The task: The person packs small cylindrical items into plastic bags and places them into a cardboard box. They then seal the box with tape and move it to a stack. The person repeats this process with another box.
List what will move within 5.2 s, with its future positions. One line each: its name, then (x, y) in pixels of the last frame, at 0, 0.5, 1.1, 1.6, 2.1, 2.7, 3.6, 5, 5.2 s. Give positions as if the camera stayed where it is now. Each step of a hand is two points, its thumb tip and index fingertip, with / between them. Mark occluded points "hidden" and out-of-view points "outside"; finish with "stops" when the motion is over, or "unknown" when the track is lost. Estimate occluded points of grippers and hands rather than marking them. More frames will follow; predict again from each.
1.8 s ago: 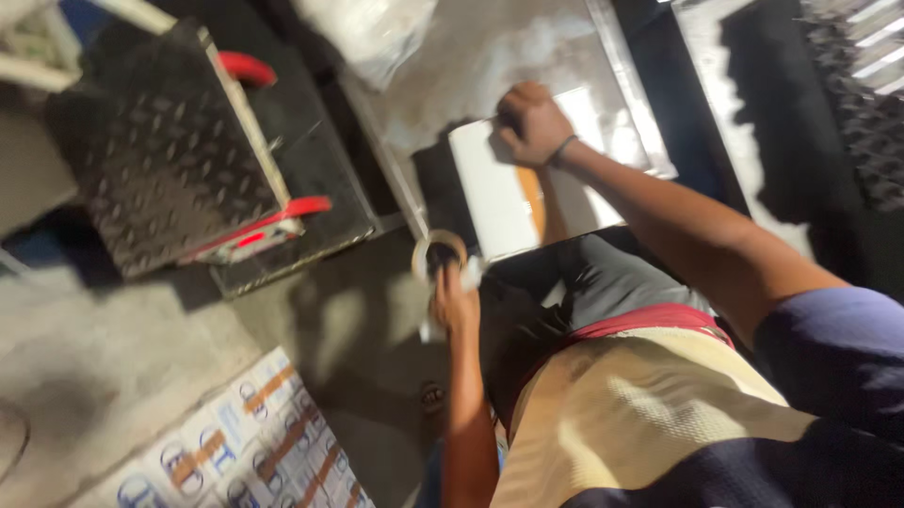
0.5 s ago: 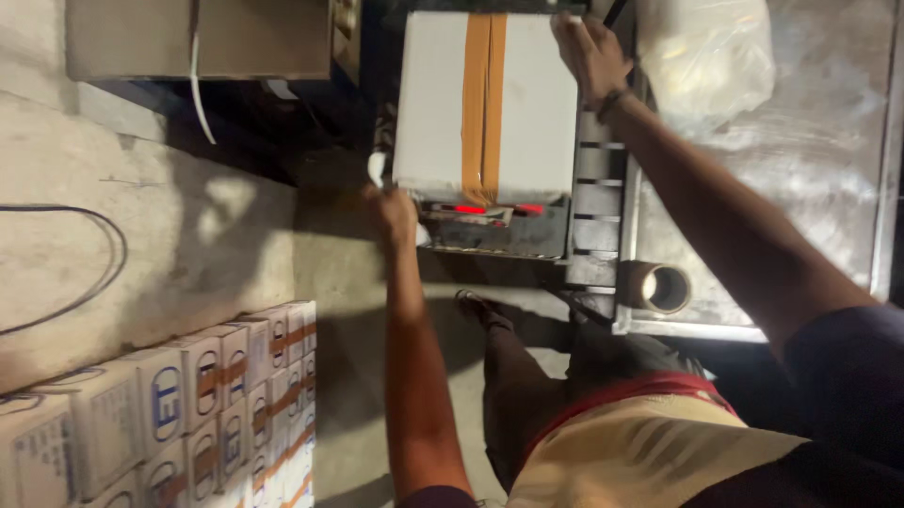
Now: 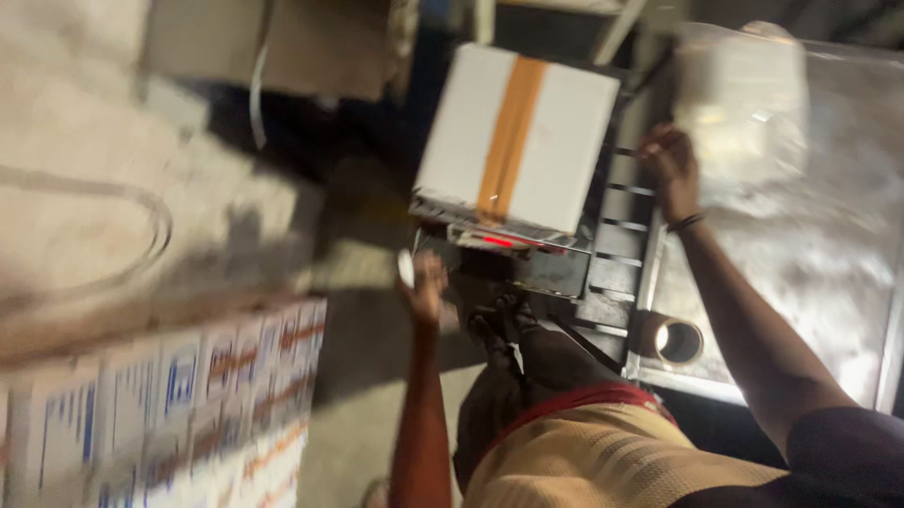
white taped carton: (516, 141) (541, 144) (553, 164) (582, 175) (484, 384) outside outside hidden hidden
folded bundle of plastic bags: (407, 268) (422, 147) (429, 270) (485, 224) hidden hidden outside outside outside
left hand: (420, 249)/(426, 239) (435, 149)/(444, 142) (433, 262)/(444, 248) (500, 221)/(514, 236) (460, 435)/(470, 429) outside outside outside outside
right hand: (651, 141)/(656, 130) (639, 57)/(590, 58) (659, 38)/(619, 56) (625, 62)/(582, 73) (440, 331)/(442, 335) outside outside outside outside

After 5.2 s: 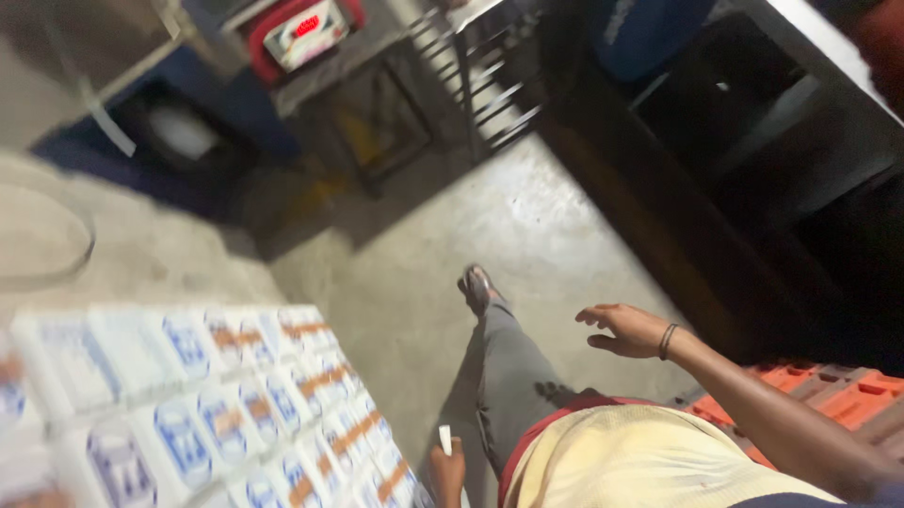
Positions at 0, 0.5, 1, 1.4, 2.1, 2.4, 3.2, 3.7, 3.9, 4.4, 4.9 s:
roll of brown tape: outside outside outside outside outside outside outside (450, 11) outside outside outside
folded bundle of plastic bags: (445, 440) (460, 133) (461, 28) (399, 70) (417, 41) (443, 31) (458, 43) (459, 57) (453, 46) (466, 17) outside
left hand: (457, 427)/(451, 437) (468, 130)/(459, 123) (468, 18)/(454, 14) (401, 42)/(397, 50) (428, 16)/(426, 37) (452, 24)/(430, 27) (465, 36)/(447, 38) (471, 49)/(456, 54) (465, 35)/(450, 38) (476, 4)/(468, 13) outside
right hand: (594, 335)/(585, 315) (587, 131)/(585, 122) outside outside (555, 34)/(554, 42) outside (585, 2)/(575, 2) (576, 21)/(566, 21) outside outside outside

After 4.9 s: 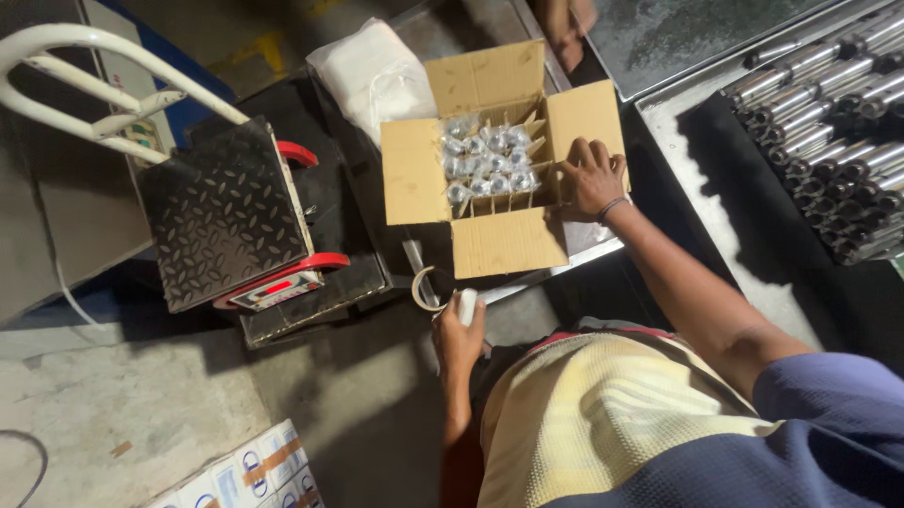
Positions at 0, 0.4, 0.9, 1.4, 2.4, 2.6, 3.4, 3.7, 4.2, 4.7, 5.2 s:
open cardboard box with dividers: (494, 162) (498, 168) (544, 218) (544, 222) (542, 223) (544, 219) (543, 220) (541, 216) (548, 218) (557, 208) (557, 208)
folded bundle of plastic bags: (466, 306) (450, 217) (503, 253) (511, 247) (509, 245) (507, 241) (504, 249) (495, 251) (497, 284) (560, 238) (614, 222)
small clear plastic bag: hidden hidden hidden hidden hidden hidden hidden hidden hidden (590, 231) (664, 272)
left hand: (482, 299)/(470, 293) (466, 221)/(448, 211) (504, 270)/(493, 235) (499, 257)/(503, 223) (506, 262)/(497, 224) (516, 264)/(498, 222) (512, 266)/(493, 236) (511, 265)/(491, 239) (514, 260)/(507, 247) (577, 222)/(583, 215) (637, 233)/(625, 233)
right hand: (550, 226)/(555, 169) (546, 242)/(550, 213) (615, 272)/(621, 235) (502, 187)/(506, 183) (500, 183)/(502, 174) (541, 173)/(556, 172) (603, 284)/(602, 244) (597, 280)/(603, 246) (613, 268)/(614, 239) (636, 215)/(634, 221) (680, 237)/(695, 222)

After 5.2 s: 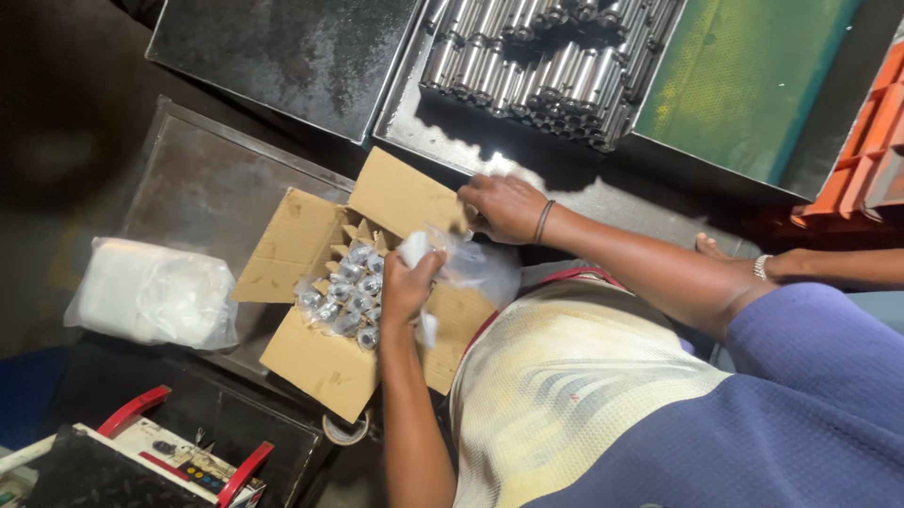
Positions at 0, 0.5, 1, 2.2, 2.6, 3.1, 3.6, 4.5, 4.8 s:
folded bundle of plastic bags: (414, 254) (429, 265) (416, 269) (390, 392) (403, 389) (428, 282) (404, 294) (396, 378) (413, 376)
small clear plastic bag: (477, 265) (460, 253) (438, 234) (395, 347) (385, 350) stops
steel cylinder: hidden hidden hidden (425, 328) (385, 350) stops
small clear plastic bag: hidden hidden hidden hidden hidden (450, 295) (430, 264) (397, 305) (396, 331)
steel cylinder: hidden hidden hidden hidden hidden hidden (615, 87) (416, 305) (396, 331)
left hand: (437, 249)/(431, 253) (454, 246)/(453, 258) (430, 269)/(422, 266) (369, 364)/(374, 360) (388, 367)/(389, 350) (443, 281)/(433, 286) (417, 282)/(415, 283) (378, 350)/(380, 346) (404, 352)/(405, 336)
right hand: (461, 236)/(463, 213) (452, 257)/(435, 237) (521, 155)/(537, 137) (436, 335)/(417, 314) (414, 341)/(393, 319) (446, 296)/(433, 265) (602, 106)/(625, 78) (430, 322)/(412, 295) (424, 327)/(402, 297)

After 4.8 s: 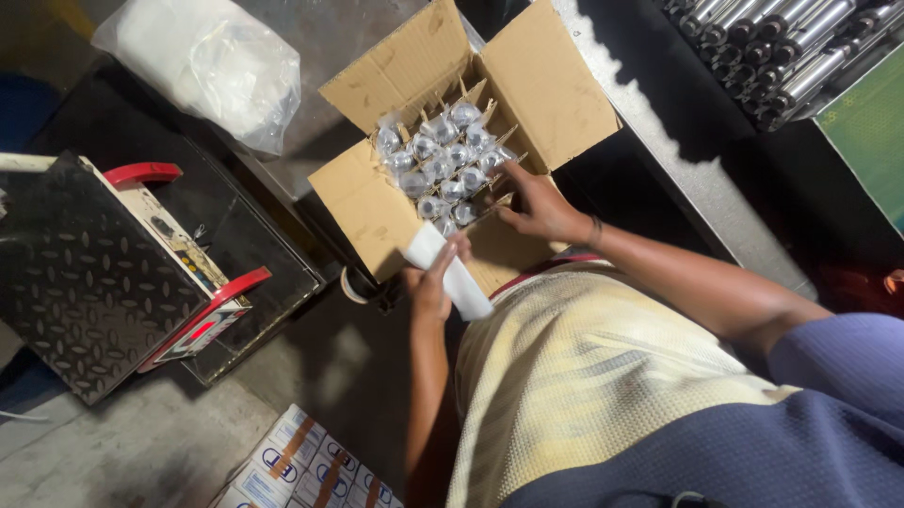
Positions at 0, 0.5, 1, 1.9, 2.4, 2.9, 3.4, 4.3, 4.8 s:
folded bundle of plastic bags: (446, 270) (536, 182) (510, 220) (491, 187) (491, 177) (545, 187) (458, 229) (461, 226) (475, 182)
small clear plastic bag: hidden (552, 167) (580, 226) (559, 165) (548, 165) (564, 125) (509, 215) hidden hidden
steel cylinder: hidden hidden hidden hidden (805, 54) (577, 171) (522, 212) hidden hidden
small clear plastic bag: hidden hidden hidden hidden hidden hidden hidden (517, 197) (511, 178)
left hand: (449, 242)/(453, 228) (550, 187)/(547, 188) (529, 216)/(532, 214) (507, 190)/(492, 192) (518, 171)/(506, 178) (554, 186)/(548, 184) (467, 202)/(474, 203) (477, 189)/(475, 185) (500, 176)/(487, 187)
right hand: (491, 225)/(483, 186) (576, 199)/(570, 168) (613, 219)/(600, 166) (598, 186)/(601, 154) (764, 57)/(799, 47) (628, 168)/(620, 164) (529, 207)/(508, 201) (525, 174)/(530, 172) (715, 40)/(755, 62)

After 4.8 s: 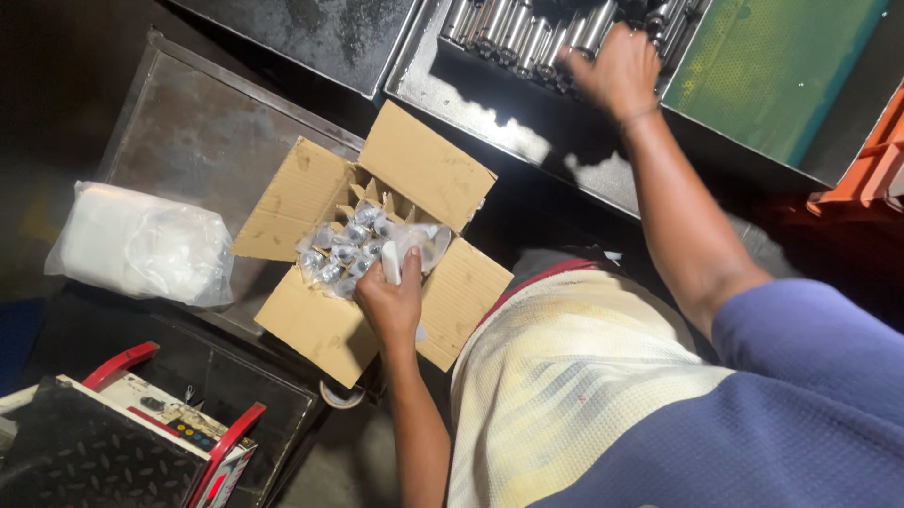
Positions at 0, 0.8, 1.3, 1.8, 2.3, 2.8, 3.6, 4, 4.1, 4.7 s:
folded bundle of plastic bags: (391, 261) (397, 301) (406, 331) (408, 182) (410, 181) (406, 185) (409, 176) (412, 170) (412, 169) (409, 162)
small clear plastic bag: (422, 244) (401, 253) hidden hidden hidden hidden hidden hidden hidden hidden
steel cylinder: (596, 35) (427, 252) hidden hidden hidden hidden hidden hidden hidden hidden
smartphone: hidden hidden hidden hidden hidden hidden hidden (413, 481) (406, 474) (376, 434)
left hand: (410, 248)/(405, 260) (371, 275)/(385, 275) (381, 321)/(377, 315) (455, 395)/(436, 385) (465, 428)/(452, 420) (495, 437)/(479, 421) (488, 463)/(482, 456) (438, 502)/(411, 455) (432, 498)/(399, 448) (416, 447)/(366, 435)
right hand: (550, 61)/(594, 64) (427, 255)/(411, 234) (394, 279)/(391, 258) (435, 191)/(443, 202) (436, 189)/(443, 200) (434, 192)/(441, 202) (436, 186)/(443, 196) (434, 179)/(441, 190) (434, 177)/(440, 189) (428, 170)/(439, 183)

